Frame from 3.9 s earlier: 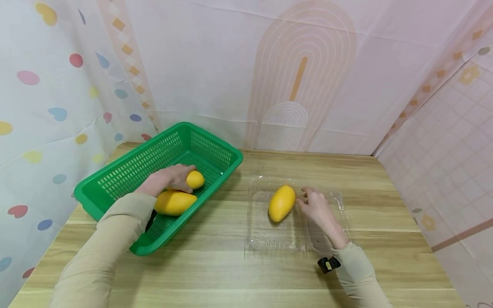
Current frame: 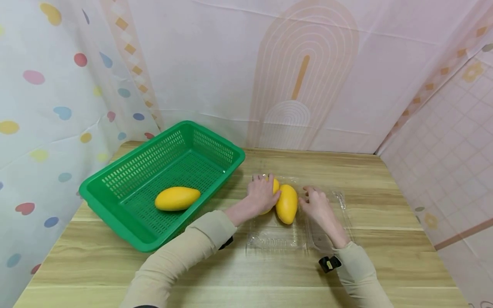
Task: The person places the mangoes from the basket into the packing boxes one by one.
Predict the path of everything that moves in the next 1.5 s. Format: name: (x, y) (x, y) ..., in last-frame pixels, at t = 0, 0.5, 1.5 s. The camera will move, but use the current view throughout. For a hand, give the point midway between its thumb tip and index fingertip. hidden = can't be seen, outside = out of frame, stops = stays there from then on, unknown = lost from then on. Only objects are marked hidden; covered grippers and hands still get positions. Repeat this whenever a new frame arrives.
left hand: (264, 181) (265, 185) (229, 172)

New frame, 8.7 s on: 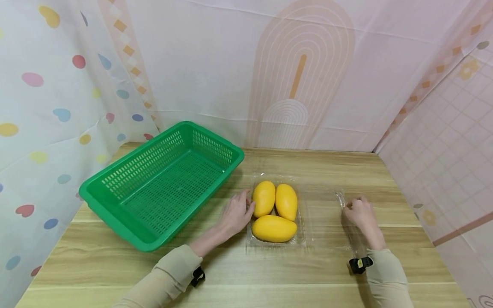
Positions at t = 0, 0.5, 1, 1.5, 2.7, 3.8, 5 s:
clear plastic clamshell box: (302, 216) (302, 215) (303, 214) (306, 212) (285, 205) (279, 211) (279, 211)
left hand: (241, 196) (241, 197) (242, 196) (242, 197) (241, 195) (241, 179) (243, 177)
right hand: (334, 207) (333, 208) (335, 206) (343, 194) (297, 188) (286, 192) unknown

